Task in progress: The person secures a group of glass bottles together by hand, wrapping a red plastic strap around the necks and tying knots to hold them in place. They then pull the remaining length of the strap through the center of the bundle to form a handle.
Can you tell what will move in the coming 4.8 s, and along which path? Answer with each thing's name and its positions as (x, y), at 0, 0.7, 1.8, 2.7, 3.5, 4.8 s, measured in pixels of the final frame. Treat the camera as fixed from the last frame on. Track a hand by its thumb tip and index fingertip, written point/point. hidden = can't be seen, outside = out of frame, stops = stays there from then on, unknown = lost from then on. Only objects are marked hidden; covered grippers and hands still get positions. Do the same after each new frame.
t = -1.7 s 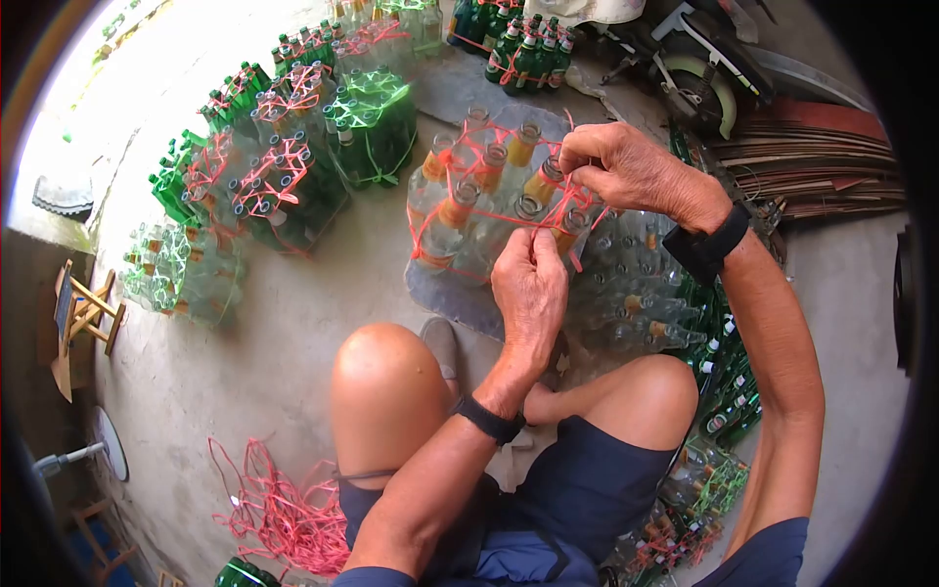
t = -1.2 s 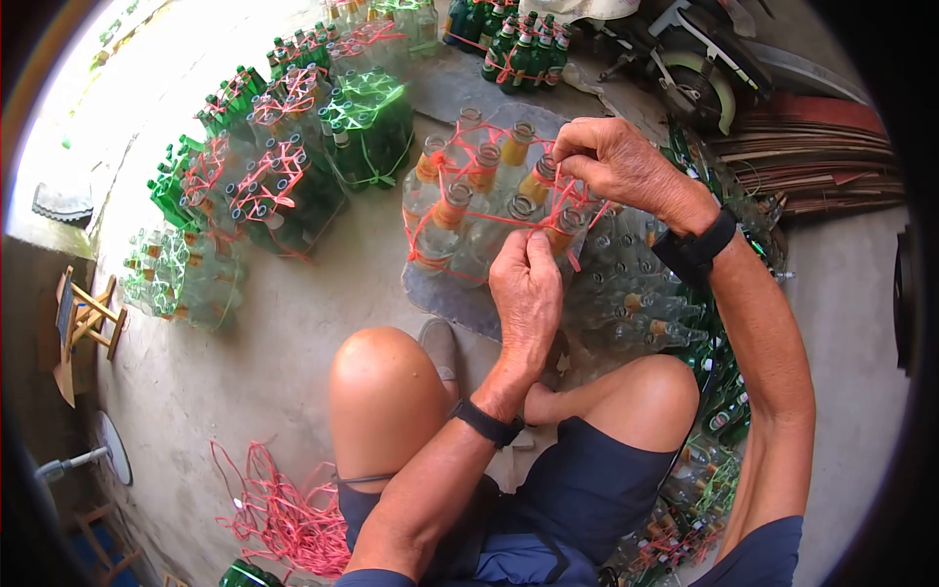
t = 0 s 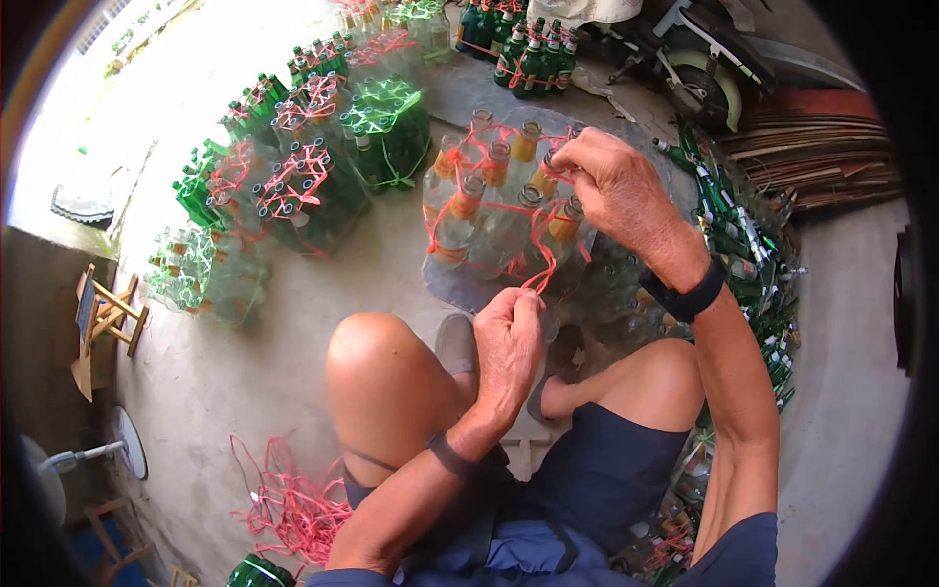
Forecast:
red plastic strap: (543, 261) (603, 296) (626, 283) (597, 250) (657, 348) (594, 234)
left hand: (528, 292)/(542, 312) (586, 354)/(583, 364) (614, 345)/(600, 351) (589, 321)/(582, 333) (668, 535)/(670, 518) (630, 286)/(616, 290)
right hand: (576, 174)/(567, 163) (623, 189)/(607, 200) (591, 175)/(593, 169) (588, 168)/(588, 165) (592, 238)/(598, 230) (579, 188)/(577, 179)

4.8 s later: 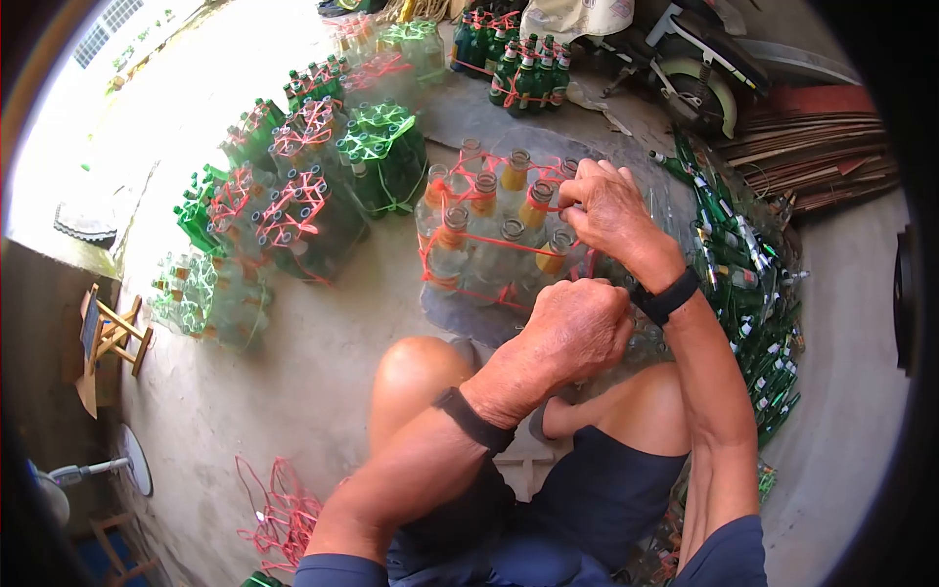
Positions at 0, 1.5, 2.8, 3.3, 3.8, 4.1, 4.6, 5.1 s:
red plastic strap: (587, 261) (597, 294) (695, 135) (616, 270) (607, 251) (600, 239) (604, 234) (593, 252)
left hand: (623, 314)/(609, 318) (668, 398)/(649, 403) (651, 332)/(644, 339) (588, 231)/(620, 222) (599, 252)/(617, 257) (604, 258)/(618, 270) (598, 274)/(595, 276) (576, 259)/(561, 258)
right hand: (572, 214)/(570, 204) (590, 245)/(589, 245) (771, 145)/(756, 145) (670, 382)/(664, 385) (633, 196)/(633, 199) (554, 196)/(565, 202) (571, 140)/(569, 150) (567, 146)/(560, 144)

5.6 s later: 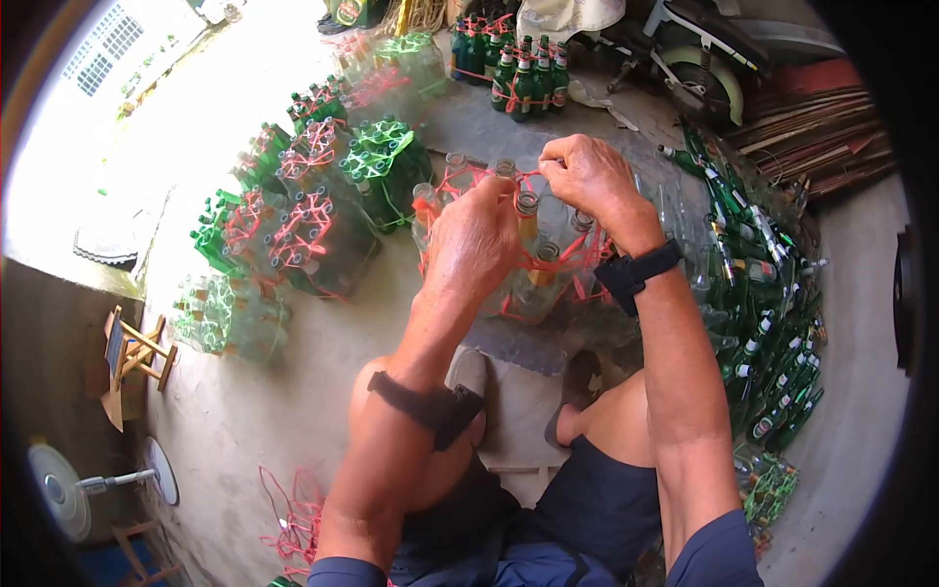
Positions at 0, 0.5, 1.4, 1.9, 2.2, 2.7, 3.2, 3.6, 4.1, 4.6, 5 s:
bundle of clear glass bottles: (525, 242) (525, 242) (506, 239) (513, 234) (519, 233) (522, 230) (530, 230) (541, 233) stops
red plastic strap: (578, 257) (572, 270) (574, 279) (568, 277) (567, 273) (570, 275) (568, 278) (574, 282) (585, 278) (627, 258) (641, 221)
left hand: (506, 198)/(505, 188) (391, 193)/(395, 198) (405, 229)/(426, 226) (413, 224)/(432, 222) (418, 218)/(438, 219) (427, 208)/(447, 210) (444, 198)/(462, 204) (457, 196)/(472, 200) (449, 194)/(463, 196) (415, 167)/(419, 167) (667, 262)/(645, 193)
right hand: (556, 162)/(547, 164) (541, 184)/(554, 173) (546, 184)/(564, 181) (560, 186)/(579, 185) (569, 187)/(588, 188) (581, 191)/(600, 193) (593, 200)/(613, 202) (607, 207)/(628, 208) (606, 197)/(617, 203) (626, 161)/(617, 169) (650, 168)/(630, 162)

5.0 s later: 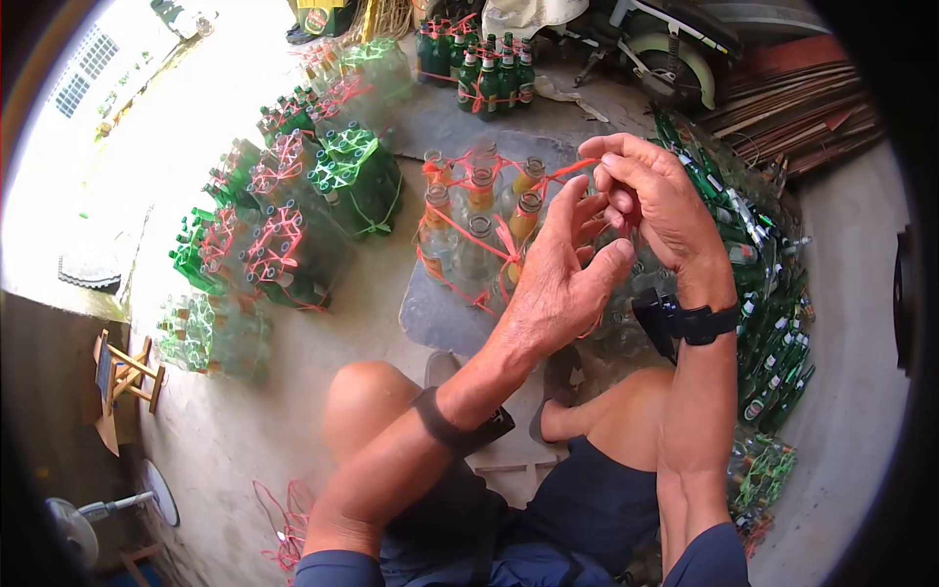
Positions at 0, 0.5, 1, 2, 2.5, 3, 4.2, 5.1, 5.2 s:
red plastic strap: (599, 213) (619, 234) (598, 268) (589, 227) (646, 255) (650, 278) (618, 264) (585, 257) (594, 272)
left hand: (627, 253)/(601, 184) (628, 264)/(645, 270) (598, 287)/(614, 294) (608, 275)/(620, 294) (659, 335)/(658, 332) (659, 434)/(656, 425) (639, 388)/(630, 377) (643, 496)/(635, 465) (643, 531)/(639, 499)
right hand: (604, 158)/(584, 153) (603, 182)/(593, 183) (568, 201)/(547, 190) (576, 157)/(578, 159) (567, 163)/(563, 160) (556, 162)/(551, 148) (507, 173)/(506, 165) (535, 125)/(531, 114) (529, 122)/(527, 110)

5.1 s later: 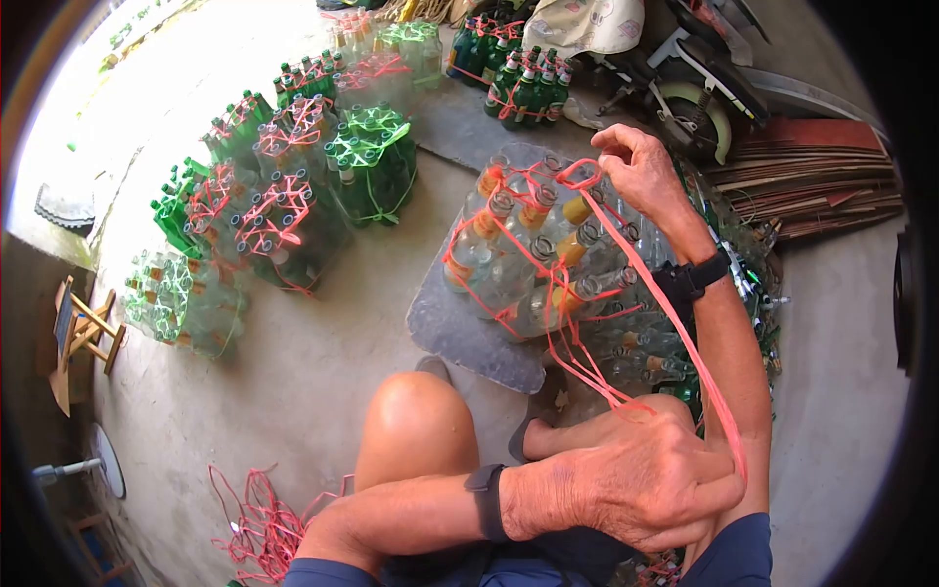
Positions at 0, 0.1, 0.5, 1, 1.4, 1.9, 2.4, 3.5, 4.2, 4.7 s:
red plastic strap: (668, 308) (670, 322) (684, 354) (710, 306) (655, 260) (468, 217) (436, 212) (442, 206) (454, 199) (450, 191)
left hand: (694, 514)/(695, 490) (692, 542)/(695, 516) (686, 565)/(710, 535) (663, 296)/(675, 276) (617, 243)/(624, 237) (390, 141)/(434, 143) (341, 128)/(380, 125) (352, 120)/(387, 120) (373, 113)/(409, 122) (363, 115)/(401, 118)
right hand: (602, 158)/(598, 145) (601, 154)/(599, 141) (606, 244)/(615, 236) (651, 291)/(647, 279) (659, 221)/(645, 223) (565, 192)/(550, 181) (560, 197)/(538, 181) (561, 180)/(551, 175) (562, 179)/(561, 172) (555, 164)/(549, 159)

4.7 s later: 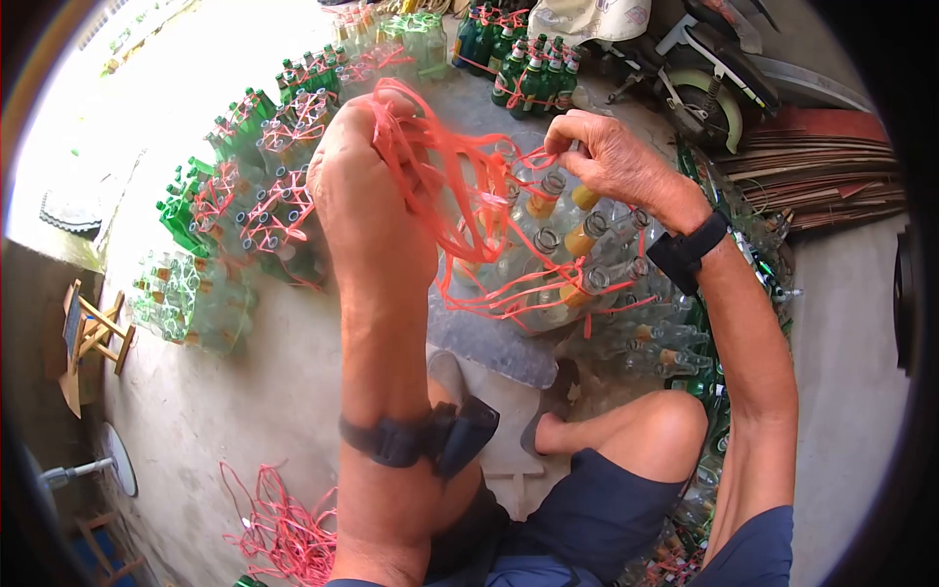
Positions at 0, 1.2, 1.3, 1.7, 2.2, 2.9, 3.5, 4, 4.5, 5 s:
red plastic strap: (455, 183) (339, 255) (327, 256) (317, 234) (326, 227) (328, 209) (240, 249) (219, 247) (425, 175) (531, 263)
left hand: (359, 106)/(399, 108) (202, 134)/(206, 194) (201, 140)/(192, 200) (218, 132)/(214, 177) (227, 145)/(231, 175) (213, 158)/(219, 167) (59, 286)/(81, 330) (33, 316)/(57, 363) (366, 114)/(384, 116) (501, 146)/(533, 159)
right hand: (565, 153)/(559, 148) (505, 154)/(498, 144) (511, 161)/(505, 162) (536, 185)/(528, 180) (540, 198)/(541, 195) (555, 152)/(547, 154) (521, 166)/(504, 155) (460, 182)/(466, 178) (463, 116)/(455, 126) (525, 121)/(483, 96)

